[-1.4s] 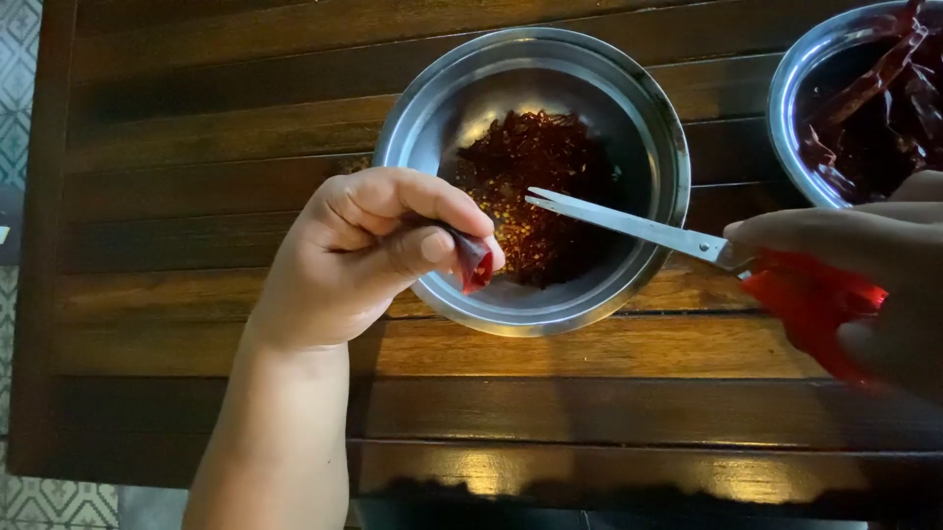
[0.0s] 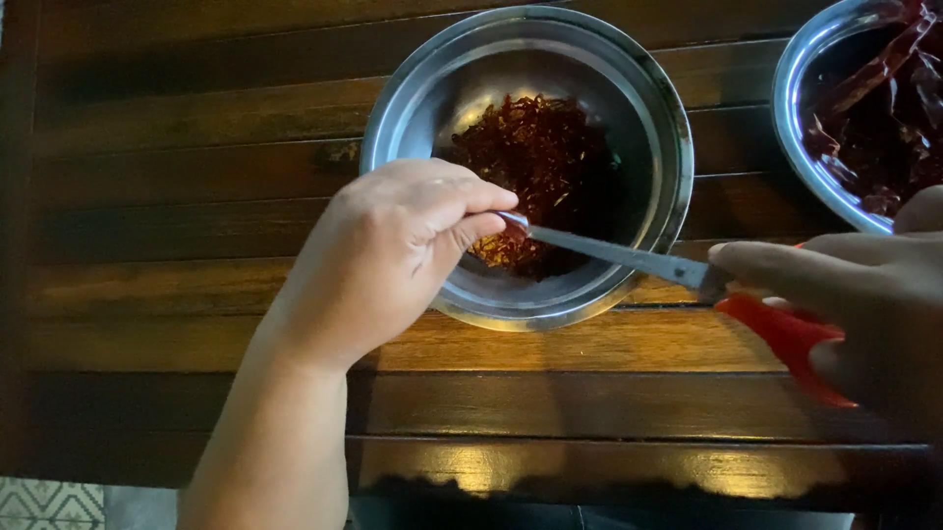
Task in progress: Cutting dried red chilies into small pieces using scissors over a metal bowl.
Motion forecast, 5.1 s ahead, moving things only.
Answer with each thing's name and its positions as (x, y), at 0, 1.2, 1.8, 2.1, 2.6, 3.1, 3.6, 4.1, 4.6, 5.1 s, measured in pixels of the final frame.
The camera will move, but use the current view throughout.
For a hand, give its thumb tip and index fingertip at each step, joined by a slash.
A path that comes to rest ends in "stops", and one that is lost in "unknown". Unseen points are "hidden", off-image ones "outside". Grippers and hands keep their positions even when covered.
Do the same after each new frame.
red-handled scissors: (707, 281) (753, 260) (705, 275) (723, 263) (718, 276) (717, 273) (730, 258) (754, 249) (710, 271) (732, 262)
dried red chili: (510, 224) (486, 252) (515, 206) (503, 201) (517, 214) (520, 216) (505, 203) (494, 220) (508, 203) (490, 189)
left hand: (502, 230)/(514, 204) (455, 237)/(491, 220) (506, 213)/(518, 188) (490, 201)/(497, 179) (508, 219)/(519, 198) (509, 220)/(521, 194) (490, 203)/(503, 179) (469, 215)/(491, 189) (497, 200)/(505, 178) (478, 185)/(492, 163)
right hand: (814, 329)/(715, 252) (813, 343)/(759, 232) (790, 331)/(705, 247) (815, 319)/(719, 241) (814, 327)/(719, 257) (812, 338)/(713, 251) (841, 326)/(740, 231) (819, 326)/(752, 232) (781, 333)/(715, 256) (832, 330)/(736, 236)

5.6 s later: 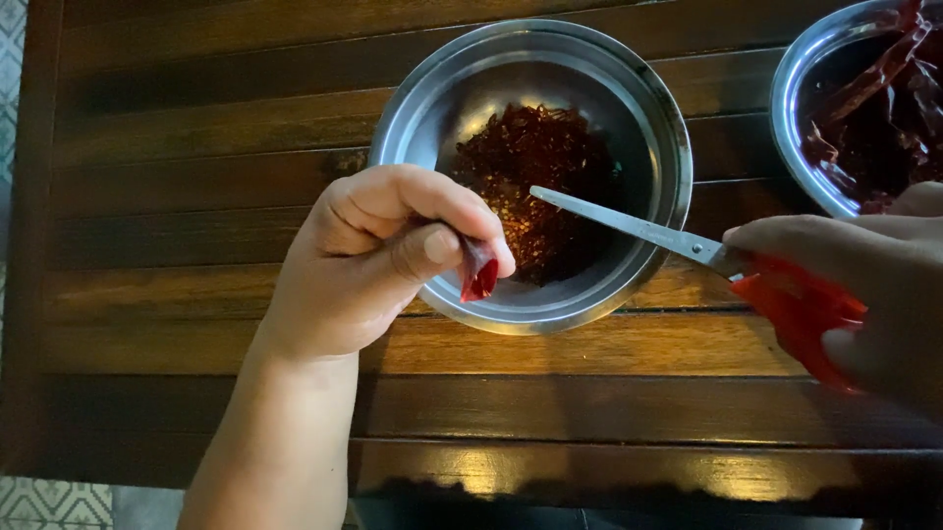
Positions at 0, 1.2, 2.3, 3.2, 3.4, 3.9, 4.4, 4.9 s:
red-handled scissors: (719, 256) (724, 265) (743, 277) (714, 281) (735, 265) (727, 242) (653, 247) (631, 266)
dried red chili: (477, 266) (488, 179) (500, 212) (519, 214) (507, 208) (491, 210) (497, 189) (542, 227)
left hand: (448, 240)/(487, 231) (453, 211)/(487, 144) (470, 214)/(490, 194) (502, 219)/(518, 204) (491, 212)/(507, 195) (483, 228)/(473, 204) (496, 219)/(507, 178) (543, 274)/(581, 255)
right hand: (778, 323)/(731, 233) (809, 333)/(733, 237) (824, 350)/(733, 269) (800, 349)/(712, 269) (844, 328)/(743, 245) (782, 326)/(741, 214) (648, 343)/(657, 242) (632, 350)/(637, 247)

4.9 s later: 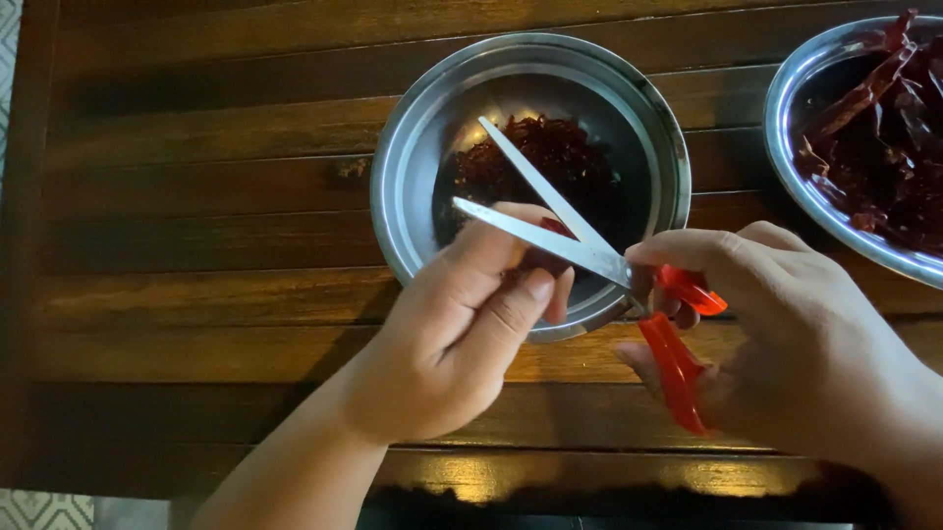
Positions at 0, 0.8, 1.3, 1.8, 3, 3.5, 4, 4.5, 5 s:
red-handled scissors: (631, 275) (630, 284) (629, 287) (632, 291) (647, 274) (676, 247) (652, 273) stops
dried red chili: (548, 238) (549, 249) (549, 261) (553, 265) (556, 246) (533, 208) (564, 245) stops
left hand: (549, 284)/(586, 266) (552, 272)/(590, 262) (554, 271)/(584, 252) (562, 277)/(583, 261) (556, 264)/(593, 254) (526, 241)/(538, 223) (554, 268)/(570, 240) (556, 271)/(573, 243) (559, 277)/(575, 249)
right hand: (632, 358)/(637, 257) (623, 348)/(646, 260) (690, 318)/(665, 248) (675, 320)/(663, 253) (672, 282)/(660, 264) (698, 294)/(690, 228) (683, 306)/(670, 242) (683, 311)/(670, 249) (682, 311)/(671, 253)

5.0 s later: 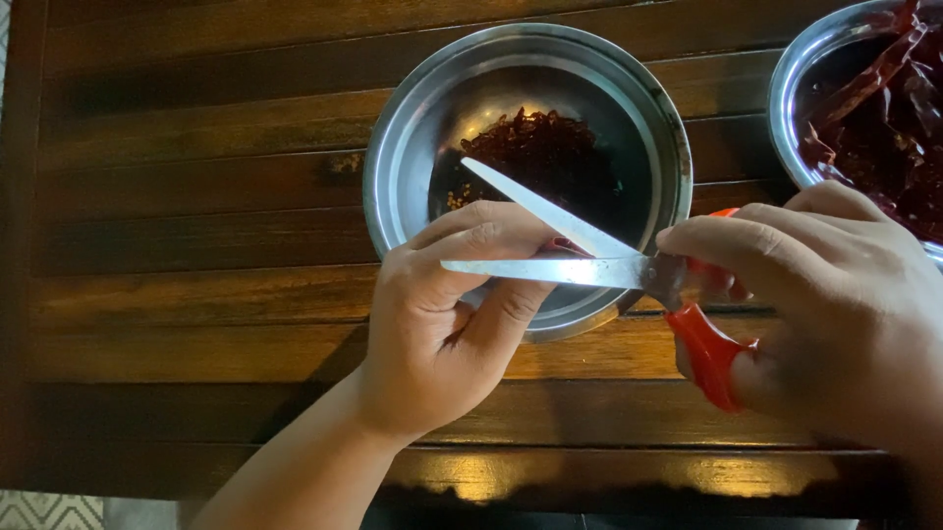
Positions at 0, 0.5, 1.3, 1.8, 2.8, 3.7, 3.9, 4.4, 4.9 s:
right hand: (683, 306)/(671, 247) (673, 295)/(674, 245) (686, 276)/(676, 254) (699, 298)/(681, 238) (683, 292)/(682, 250) (698, 294)/(684, 249) (697, 284)/(684, 249) (698, 312)/(685, 249) (694, 312)/(684, 247)

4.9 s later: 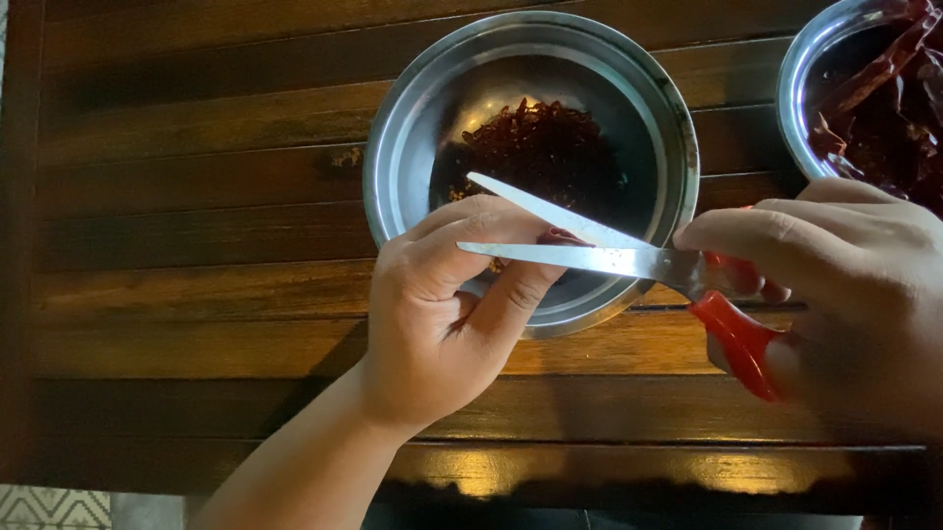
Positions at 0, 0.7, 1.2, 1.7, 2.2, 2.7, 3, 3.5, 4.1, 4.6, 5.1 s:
red-handled scissors: (670, 266) (688, 253) (688, 254) (693, 249) (679, 259) (678, 261) (678, 262) (680, 262) (674, 269) (678, 270) (703, 250)
dried red chili: (558, 238) (552, 245) (547, 244) (557, 220) (574, 236) (576, 237) (570, 235) (570, 236) (577, 246) stops
left hand: (562, 263)/(575, 242) (578, 267)/(579, 227) (573, 256)/(584, 228) (565, 255)/(568, 233) (573, 264)/(573, 233) (575, 267)/(582, 237) (575, 267)/(587, 244) (580, 265)/(591, 242) (587, 272)/(604, 255) (581, 274)/(598, 247) (584, 271)/(585, 260)
right hand: (697, 306)/(688, 241) (735, 282)/(692, 230) (734, 303)/(692, 225) (740, 328)/(706, 217) (718, 326)/(686, 225) (721, 305)/(686, 230) (719, 307)/(692, 236) (724, 300)/(690, 236) (729, 327)/(680, 252) (725, 316)/(690, 245) (726, 318)/(700, 229)

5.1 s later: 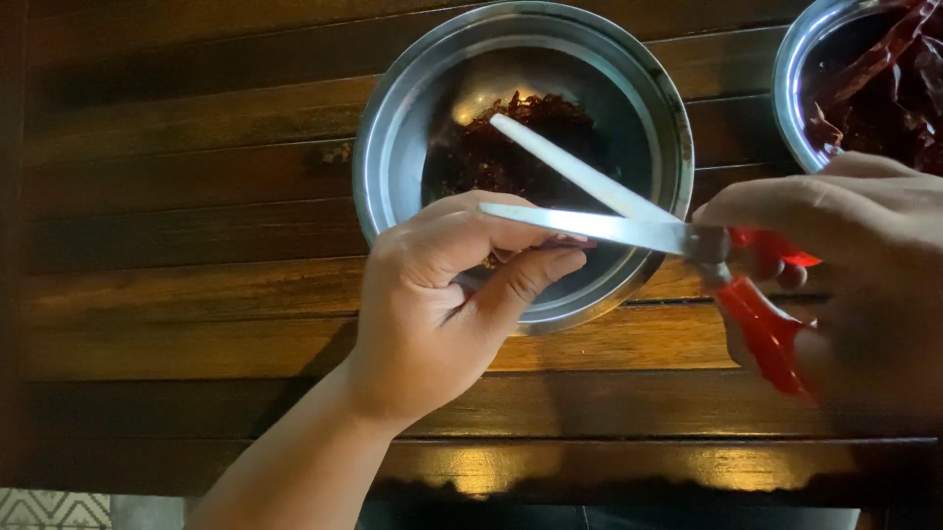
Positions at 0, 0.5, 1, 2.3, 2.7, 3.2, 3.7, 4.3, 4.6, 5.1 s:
red-handled scissors: (698, 243) (669, 270) (665, 271) (672, 265) stops
left hand: (576, 265)/(577, 254) (557, 263)/(570, 234) (559, 266)/(572, 237) (571, 271)/(581, 243) (569, 271)/(576, 237) (573, 269)/(584, 246) (576, 272)/(587, 243) (573, 269)/(585, 245) (576, 270)/(590, 247) (580, 273)/(588, 245)
right hand: (722, 312)/(695, 221) (758, 324)/(683, 234) (729, 316)/(685, 235) (746, 306)/(689, 224) (725, 310)/(683, 234) (724, 317)/(679, 251) (724, 308)/(685, 245) (730, 318)/(679, 246) (734, 329)/(680, 244) (723, 325)/(679, 259)

